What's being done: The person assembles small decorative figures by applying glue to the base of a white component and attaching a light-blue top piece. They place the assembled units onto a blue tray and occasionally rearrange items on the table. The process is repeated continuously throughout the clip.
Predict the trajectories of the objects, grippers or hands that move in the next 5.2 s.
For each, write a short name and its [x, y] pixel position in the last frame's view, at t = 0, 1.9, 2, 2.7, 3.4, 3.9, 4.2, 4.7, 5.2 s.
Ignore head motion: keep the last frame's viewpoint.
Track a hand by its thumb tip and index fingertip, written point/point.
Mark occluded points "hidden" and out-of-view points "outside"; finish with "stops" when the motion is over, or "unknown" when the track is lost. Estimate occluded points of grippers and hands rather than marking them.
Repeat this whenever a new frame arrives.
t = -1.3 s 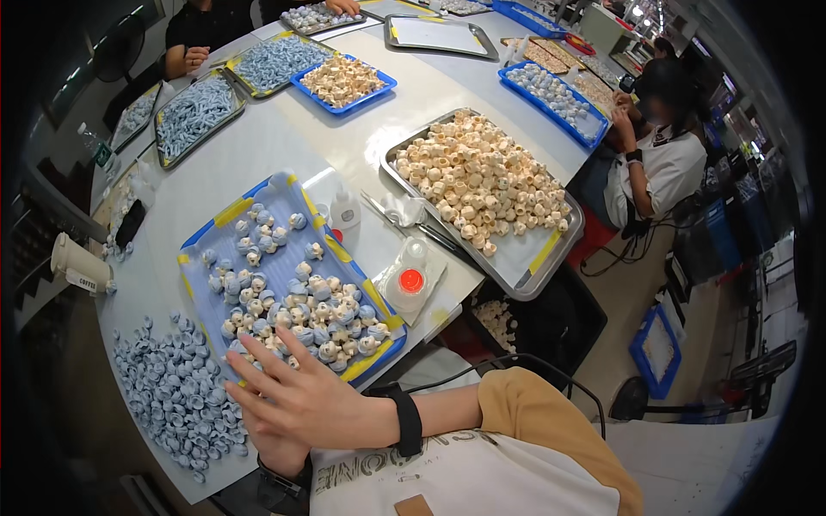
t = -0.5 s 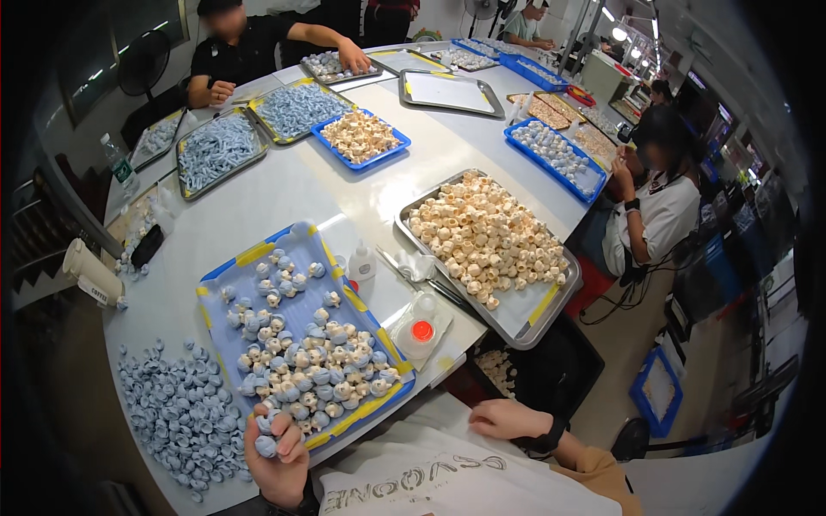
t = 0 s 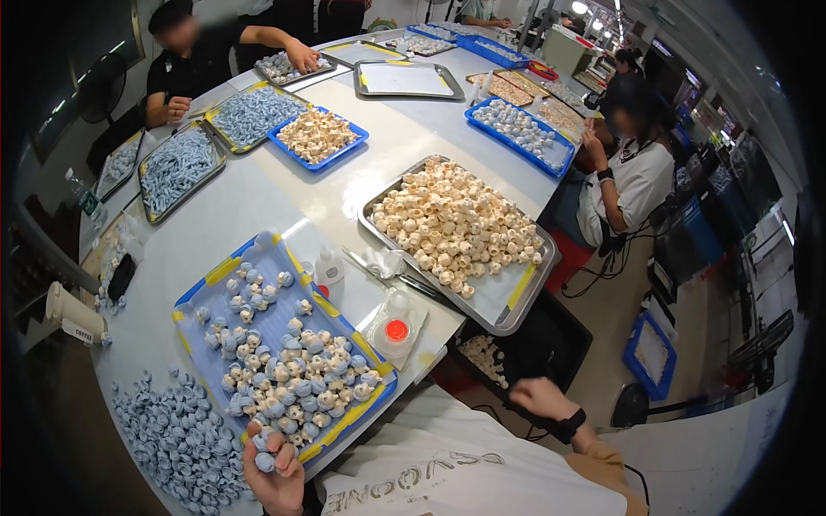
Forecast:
bunch of light-blue caps: [263, 451] [287, 450] [283, 448] [163, 468] [218, 483] [307, 455] [289, 450] [311, 452] [325, 456]
cream figure head: hidden [396, 417] [399, 416] [442, 330] [430, 322] [407, 326] [412, 326] [413, 325] [386, 372]
light-blue cap: hidden hidden hidden hidden hidden [308, 435] [284, 432] [316, 431] [334, 428]
left hand: [244, 441]/[260, 447] [253, 426]/[277, 411] [247, 426]/[271, 410] [138, 449]/[140, 439] [179, 454]/[217, 483] [289, 428]/[319, 410] [259, 423]/[276, 410] [291, 426]/[320, 414] [313, 433]/[339, 411]
right hand: [515, 398]/[517, 393] [404, 431]/[386, 405] [406, 429]/[389, 403] [442, 337]/[438, 318] [432, 330]/[424, 310] [414, 331]/[404, 318] [420, 332]/[412, 318] [416, 338]/[417, 319] [395, 380]/[379, 354]

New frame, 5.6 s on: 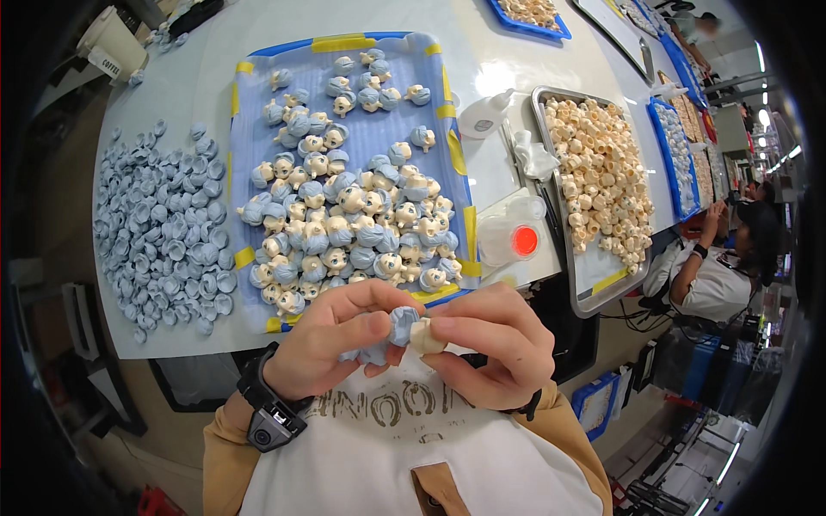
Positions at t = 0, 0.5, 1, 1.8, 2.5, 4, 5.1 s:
white glue bottle: [483, 116] [483, 116] [483, 116] [483, 116] [614, 211] [581, 279] [552, 157]
bunch of light-blue caps: [366, 352] [350, 325] [356, 327] [267, 316] [283, 329] [279, 314] [298, 310]
cream figure head: [425, 335] [419, 339] [406, 330] hidden hidden hidden hidden
light-blue cap: hidden hidden hidden [280, 308] [290, 318] [282, 304] [302, 302]
left hand: [379, 317]/[414, 307] [397, 356]/[400, 305] [397, 347]/[397, 282] [255, 296]/[280, 267] [274, 312]/[306, 283] [248, 273]/[294, 286] [271, 297]/[310, 269]
right hand: [427, 355]/[438, 325] [410, 365]/[428, 318] [383, 365]/[402, 303] [580, 195]/[608, 143] [611, 220]/[608, 177] [578, 290]/[571, 252] [540, 173]/[544, 144]

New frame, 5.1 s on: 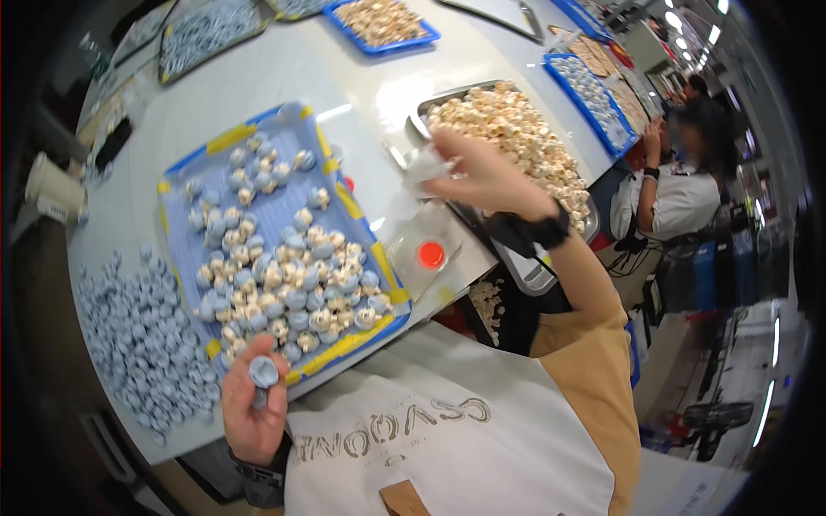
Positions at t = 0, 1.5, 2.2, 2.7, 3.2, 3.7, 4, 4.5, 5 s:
white glue bottle: [429, 168] [371, 182] stops
bunch of light-blue caps: [262, 379] [319, 406] [299, 375] [289, 376] [289, 375] [286, 372] [287, 368] [304, 368] [309, 364]
cream figure head: hidden hidden [442, 261] [443, 257] [434, 255] [449, 255] [445, 257] [344, 370] [350, 370]
light-blue cap: [263, 372] hidden [323, 372] [316, 370] [317, 370] [314, 364] [319, 360] [339, 370] [339, 368]
left hand: [235, 375]/[263, 343] [331, 418]/[359, 395] [310, 388]/[326, 350] [304, 385]/[317, 345] [304, 385]/[320, 349] [298, 376]/[311, 345] [304, 370]/[317, 339] [317, 366]/[344, 354] [324, 350]/[345, 364]
right hand: [431, 185]/[428, 156] [373, 400]/[339, 386] [456, 269]/[443, 247] [457, 267]/[443, 247] [452, 262]/[434, 245] [463, 264]/[450, 246] [461, 270]/[447, 249] [377, 372]/[339, 361] [371, 374]/[344, 356]

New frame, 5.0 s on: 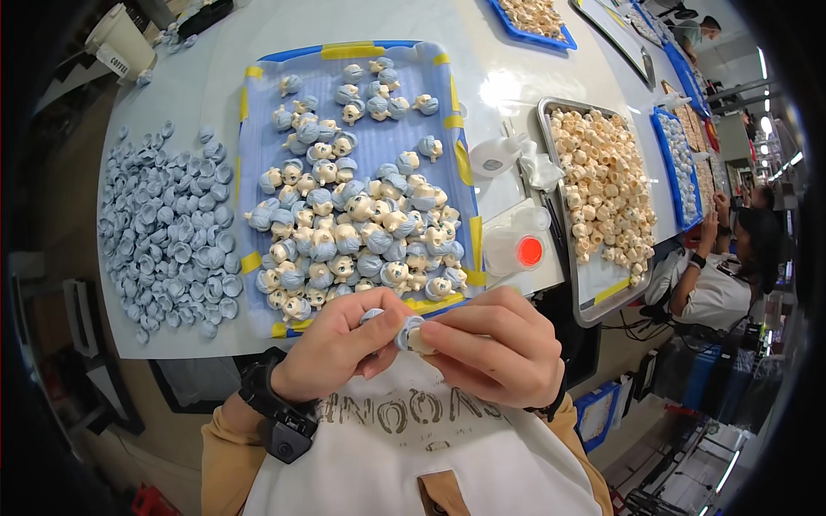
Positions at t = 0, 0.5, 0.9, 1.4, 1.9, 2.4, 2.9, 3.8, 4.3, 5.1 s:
blue tray of assembled figure heads: [361, 183] [361, 183] [361, 183] [361, 183] [361, 183] [361, 183] [361, 183] [338, 179] [298, 141] [343, 102]
bunch of light-blue caps: [372, 317] [370, 320] [373, 357] [374, 348] [375, 355] [287, 298] [252, 336] [251, 352] [144, 249] hidden
cream figure head: [421, 339] [425, 335] [430, 339] [414, 327] [430, 332] [335, 276] hidden hidden hidden hidden
light-blue cap: [409, 333] [413, 327] [416, 332] [404, 325] [415, 336] [335, 294] hidden hidden hidden hidden
left hand: [399, 308]/[409, 330] [401, 312]/[420, 318] [404, 302]/[431, 330] [394, 289]/[420, 328] [387, 301]/[407, 343] [333, 280]/[356, 311] [295, 340]/[313, 340] [237, 315]/[268, 324] [141, 203]/[155, 222] [215, 96]/[202, 113]
right hand: [438, 350]/[432, 324] [447, 348]/[442, 324] [450, 349]/[441, 326] [415, 351]/[418, 301] [407, 352]/[416, 308] [475, 360]/[487, 295] [621, 290]/[630, 271] [464, 308]/[462, 280] [362, 314]/[349, 269] [256, 294]/[257, 231]

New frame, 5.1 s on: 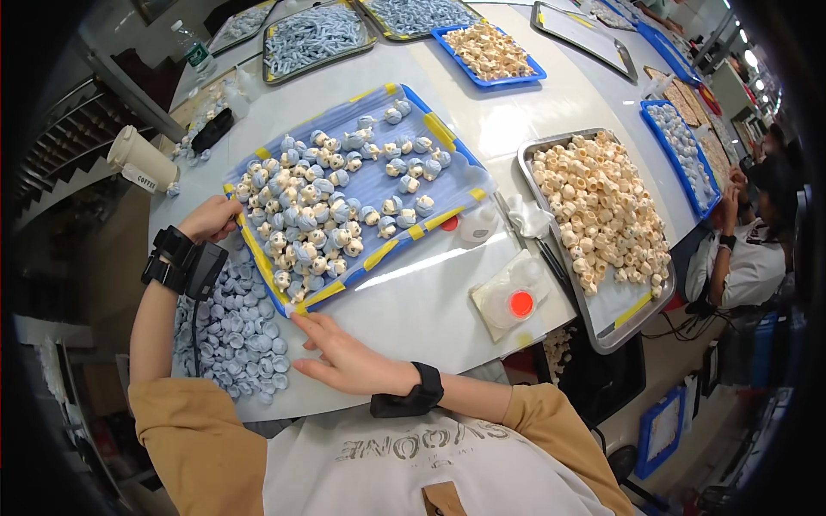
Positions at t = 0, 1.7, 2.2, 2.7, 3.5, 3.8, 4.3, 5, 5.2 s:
blue tray of assembled figure heads: [348, 193] [368, 174] [359, 178] stops
left hand: [239, 206]/[231, 222] [309, 269]/[293, 270] [296, 272]/[281, 271] [339, 401]/[343, 394] [288, 348]/[282, 346] [284, 354]/[275, 357] [276, 354]/[260, 357] [252, 381]/[251, 383] [280, 372]/[294, 360]

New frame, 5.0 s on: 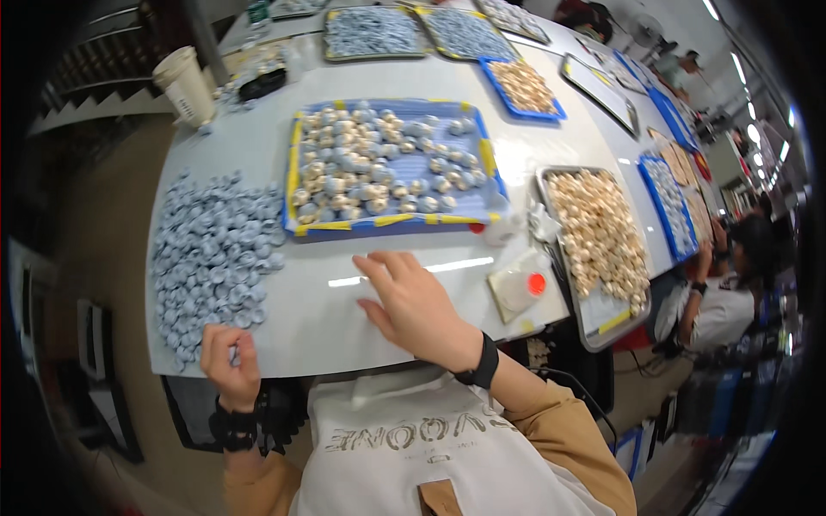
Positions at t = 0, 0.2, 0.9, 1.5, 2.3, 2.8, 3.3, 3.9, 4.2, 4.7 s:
blue tray of assembled figure heads: [387, 165] [387, 165] [386, 151] [373, 159] [366, 224] [387, 232] stops
bunch of light-blue caps: [234, 353] hidden hidden hidden hidden hidden [371, 341] [415, 349] stops
left hand: [246, 331]/[243, 334] [291, 319]/[306, 311] [381, 191]/[384, 203] [302, 167]/[292, 177] [283, 216]/[262, 223] [301, 223]/[288, 214] [392, 327]/[416, 333] [429, 350]/[444, 365] [437, 353]/[441, 366] [430, 359]/[429, 367]
right hand: [369, 299]/[364, 257] [402, 366]/[388, 322] [564, 329]/[564, 319] [594, 312]/[594, 304] [629, 292]/[637, 271] [613, 314]/[621, 299] [623, 307]/[628, 298] [447, 367]/[443, 338] [458, 363]/[462, 345] [455, 373]/[458, 349]

